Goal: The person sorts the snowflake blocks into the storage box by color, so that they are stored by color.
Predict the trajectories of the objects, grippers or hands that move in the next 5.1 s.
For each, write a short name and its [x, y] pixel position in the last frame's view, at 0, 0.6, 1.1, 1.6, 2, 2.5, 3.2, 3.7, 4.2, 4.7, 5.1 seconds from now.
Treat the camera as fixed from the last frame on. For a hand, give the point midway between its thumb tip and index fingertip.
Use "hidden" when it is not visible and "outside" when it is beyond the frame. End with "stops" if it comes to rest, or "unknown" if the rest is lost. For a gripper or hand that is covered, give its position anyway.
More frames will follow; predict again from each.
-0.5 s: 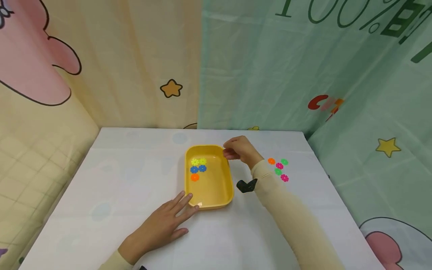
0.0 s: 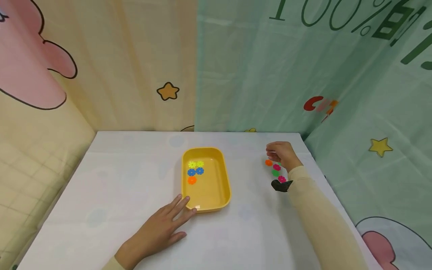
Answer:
orange snowflake block: [269, 163] [269, 163] [269, 163] [268, 161] [268, 161] [267, 161] [257, 153] [244, 146] [228, 145] [213, 153] [207, 161]
right hand: [267, 146] [269, 154] [270, 158] [269, 163] [268, 164] [268, 163] [258, 152] [246, 145] [229, 143] [213, 150] [206, 160]

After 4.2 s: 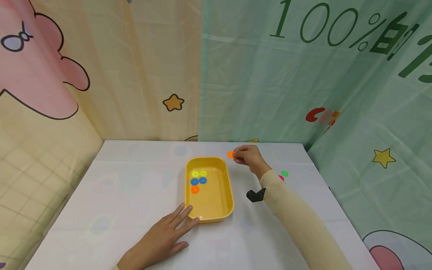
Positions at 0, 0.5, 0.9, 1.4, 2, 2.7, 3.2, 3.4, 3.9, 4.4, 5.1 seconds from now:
orange snowflake block: [231, 155] [216, 162] [210, 170] [205, 182] [204, 186] stops
right hand: [232, 153] [216, 160] [209, 169] [203, 181] [205, 186] [205, 185] [210, 172] [222, 165] [259, 162] [285, 173] [281, 180]

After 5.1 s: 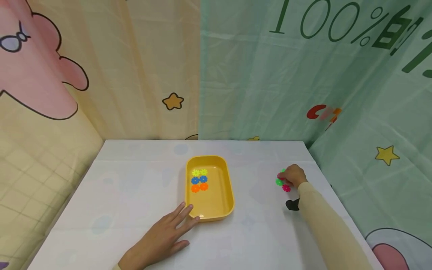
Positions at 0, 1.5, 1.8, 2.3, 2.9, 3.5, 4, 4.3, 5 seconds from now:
pink snowflake block: [281, 176] [266, 158] [256, 154] [246, 152] [232, 155] [213, 165] [205, 173] [202, 180] [197, 196]
right hand: [282, 178] [269, 157] [258, 153] [248, 150] [235, 153] [215, 163] [205, 171] [202, 178] [197, 194]

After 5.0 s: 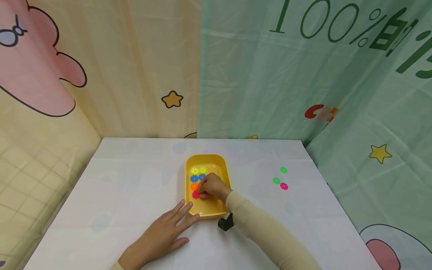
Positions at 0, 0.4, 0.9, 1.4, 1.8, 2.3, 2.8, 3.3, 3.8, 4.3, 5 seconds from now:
pink snowflake block: [283, 186] [283, 186] [283, 186] [283, 186] [283, 186] [283, 186] [283, 186] [285, 187] [285, 186] [285, 188] [269, 175]
right hand: [196, 191] [196, 191] [202, 182] [221, 166] [244, 163] [275, 174] [285, 183] [283, 187] [284, 189] [285, 189] [270, 173]

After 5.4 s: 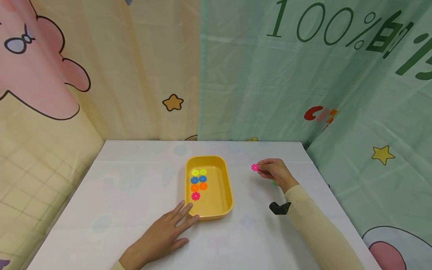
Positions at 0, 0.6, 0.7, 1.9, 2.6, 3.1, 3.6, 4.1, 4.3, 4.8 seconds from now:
pink snowflake block: [255, 167] [239, 161] [237, 161] [215, 167] [207, 177] [205, 187] [203, 193] stops
right hand: [257, 166] [241, 160] [240, 159] [216, 165] [207, 175] [205, 186] [205, 192] [204, 192] [204, 194] [207, 180]

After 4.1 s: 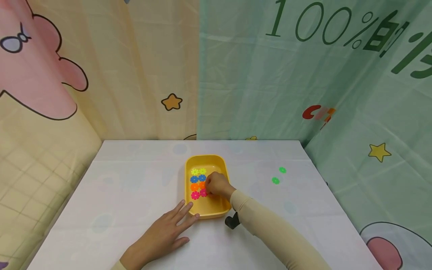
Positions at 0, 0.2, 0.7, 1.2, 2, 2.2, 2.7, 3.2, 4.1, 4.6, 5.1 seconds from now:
green snowflake block: [275, 180] [275, 180] [275, 180] [275, 180] [275, 180] [275, 180] [276, 181] [276, 181] [267, 175] [251, 165] [226, 167]
right hand: [204, 192] [204, 193] [207, 180] [244, 164] [276, 175] [277, 178] [274, 180] [275, 182] [269, 173] [252, 164] [227, 165]

